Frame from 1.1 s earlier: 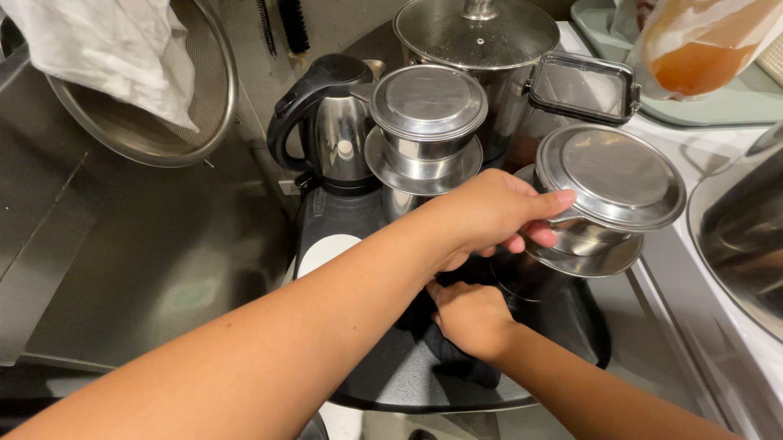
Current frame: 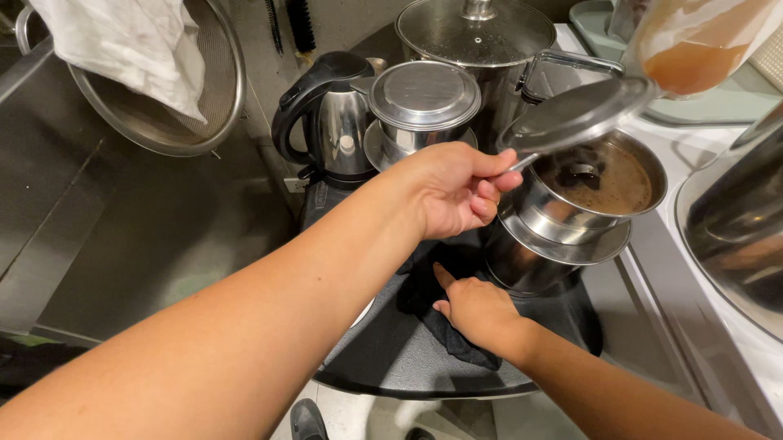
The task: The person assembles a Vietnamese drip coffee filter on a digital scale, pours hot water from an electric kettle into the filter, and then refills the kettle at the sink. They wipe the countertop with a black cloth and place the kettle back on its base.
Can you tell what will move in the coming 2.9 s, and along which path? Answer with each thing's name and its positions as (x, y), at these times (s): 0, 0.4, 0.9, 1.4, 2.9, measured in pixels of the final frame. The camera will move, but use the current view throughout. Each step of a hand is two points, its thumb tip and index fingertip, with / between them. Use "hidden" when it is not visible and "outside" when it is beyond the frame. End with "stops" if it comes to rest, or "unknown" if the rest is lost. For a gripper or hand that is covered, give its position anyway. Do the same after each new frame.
round steel coffee filter lid: (577, 115) (598, 167) stops
black cloth: (445, 320) (449, 319) (450, 319) (449, 319) (430, 348)
left hand: (511, 154)/(512, 167) (539, 180)/(527, 193) (535, 164)/(517, 181) (514, 152)/(502, 171) (411, 341)/(408, 332)
right hand: (437, 307)/(438, 263) (438, 306)/(437, 265) (437, 308)/(439, 264) (438, 306)/(441, 266) (437, 355)/(438, 326)

